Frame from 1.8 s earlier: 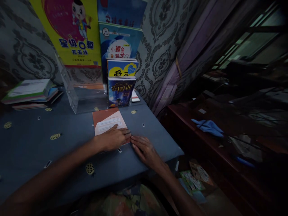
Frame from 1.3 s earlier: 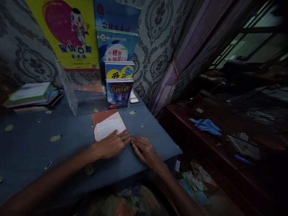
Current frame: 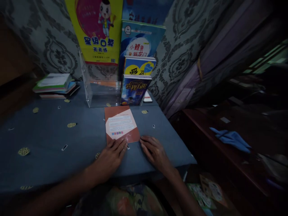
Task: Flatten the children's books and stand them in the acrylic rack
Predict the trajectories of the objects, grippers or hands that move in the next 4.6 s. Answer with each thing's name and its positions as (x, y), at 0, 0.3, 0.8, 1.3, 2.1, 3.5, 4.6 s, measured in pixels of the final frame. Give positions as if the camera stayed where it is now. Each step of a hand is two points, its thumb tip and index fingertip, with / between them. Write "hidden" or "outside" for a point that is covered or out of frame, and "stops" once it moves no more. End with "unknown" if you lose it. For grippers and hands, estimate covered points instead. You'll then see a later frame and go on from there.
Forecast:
red-brown and white children's puzzle book: (121, 124) (121, 124) (121, 124) (121, 124) (121, 124) (129, 139) (130, 141)
left hand: (120, 157)/(128, 146) (111, 161)/(120, 149) (106, 161)/(114, 151) (107, 160)/(114, 151) (107, 158)/(114, 150) (114, 158)/(114, 143) (92, 140)/(103, 136)
right hand: (142, 145)/(136, 141) (141, 146)/(135, 141) (115, 160)/(106, 146) (108, 148)/(101, 139) (103, 116)/(101, 112) (140, 131)/(138, 120) (151, 146)/(151, 152)

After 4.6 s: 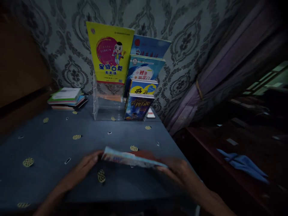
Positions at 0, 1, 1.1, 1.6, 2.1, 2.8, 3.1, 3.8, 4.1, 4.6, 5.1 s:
red-brown and white children's puzzle book: (134, 158) (120, 143) stops
left hand: (97, 155)/(106, 151) (112, 122)/(113, 123) (109, 122)/(112, 122) (100, 128)/(106, 128) (98, 130)/(106, 125) (98, 128)/(105, 120) (99, 129)/(108, 125) (107, 131)/(109, 125) (115, 132)/(118, 125) (128, 130)/(130, 125) (128, 131)/(132, 128)
right hand: (156, 166)/(156, 173) (129, 153)/(131, 154) (130, 152)/(133, 154) (116, 145)/(113, 144) (103, 137)/(99, 132) (103, 136)/(103, 126) (107, 133)/(108, 124) (128, 126)/(124, 123) (131, 121)/(126, 120) (132, 120)/(127, 119) (130, 122)/(126, 124)

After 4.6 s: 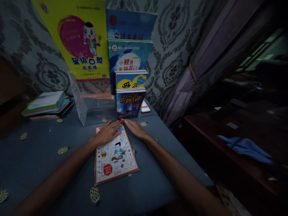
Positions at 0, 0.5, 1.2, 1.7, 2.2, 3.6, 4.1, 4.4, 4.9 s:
left hand: (121, 132)/(123, 125) (121, 133)/(126, 128) (125, 149)/(132, 144) (129, 166)/(137, 161) (131, 177)/(141, 171) (129, 176)/(139, 174) (128, 179)/(135, 174) (118, 188)/(127, 178) (84, 202)/(99, 186)
right hand: (124, 120)/(119, 119) (123, 123)/(118, 125) (121, 126)/(117, 125) (121, 129)/(117, 125) (122, 130)/(117, 126) (134, 156)/(126, 148) (141, 185)/(131, 168) (141, 184)/(131, 168) (139, 185)/(129, 172)

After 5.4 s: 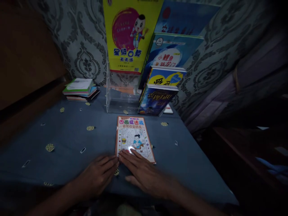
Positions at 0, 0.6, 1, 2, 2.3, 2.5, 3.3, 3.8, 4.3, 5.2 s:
red-brown and white children's puzzle book: (133, 139) (133, 139) (133, 139) (133, 139) (133, 139) (133, 139) (133, 139) (133, 139) (133, 140) (142, 113)
left hand: (111, 172)/(121, 164) (113, 172)/(122, 164) (119, 155)/(126, 150) (124, 128)/(125, 120) (125, 129)/(127, 118) (131, 132)/(132, 119) (147, 161)/(157, 142) (150, 191)/(166, 168) (123, 128)/(123, 118) (124, 115)/(126, 113)
right hand: (126, 180)/(117, 157) (116, 132)/(114, 123) (117, 127)/(114, 121) (138, 124)/(136, 118) (143, 119)/(138, 115) (145, 117)/(139, 115) (142, 120)/(137, 116) (140, 122)/(137, 117) (143, 125)/(142, 118) (157, 116)/(155, 112)

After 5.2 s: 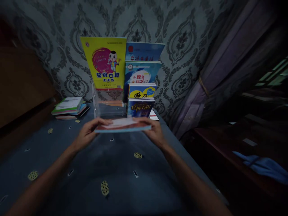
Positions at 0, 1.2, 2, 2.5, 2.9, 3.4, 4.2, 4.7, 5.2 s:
red-brown and white children's puzzle book: (123, 125) (121, 151) stops
left hand: (105, 129)/(108, 126) (109, 142)/(111, 132) (111, 142)/(112, 131) (125, 152)/(129, 133) (131, 158)/(136, 140) (133, 162)/(140, 147) (138, 185)/(147, 165) (112, 143)/(112, 132) (112, 144)/(112, 134)
right hand: (136, 126)/(135, 122) (106, 140)/(105, 130) (128, 127)/(124, 125) (129, 127)/(125, 125) (128, 128)/(124, 125) (127, 129)/(124, 125) (127, 131)/(123, 127) (123, 137)/(123, 128) (126, 155)/(124, 140)

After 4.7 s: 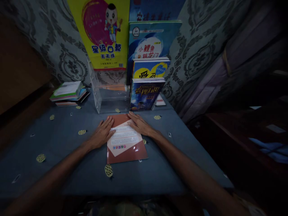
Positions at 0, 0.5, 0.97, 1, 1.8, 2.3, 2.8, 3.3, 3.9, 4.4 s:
left hand: (115, 130)/(115, 118) (115, 130)/(115, 120) (114, 130)/(114, 121) (114, 130)/(114, 121) (110, 174)/(117, 158) (110, 171)/(116, 158) (111, 171)/(117, 157) (111, 128)/(113, 121) (107, 173)/(119, 160) (149, 166)/(154, 152)
right hand: (127, 123)/(126, 114) (130, 142)/(127, 126) (140, 165)/(132, 149) (140, 166)/(133, 149) (139, 166)/(132, 150) (109, 146)/(104, 137) (121, 122)/(121, 115) unknown

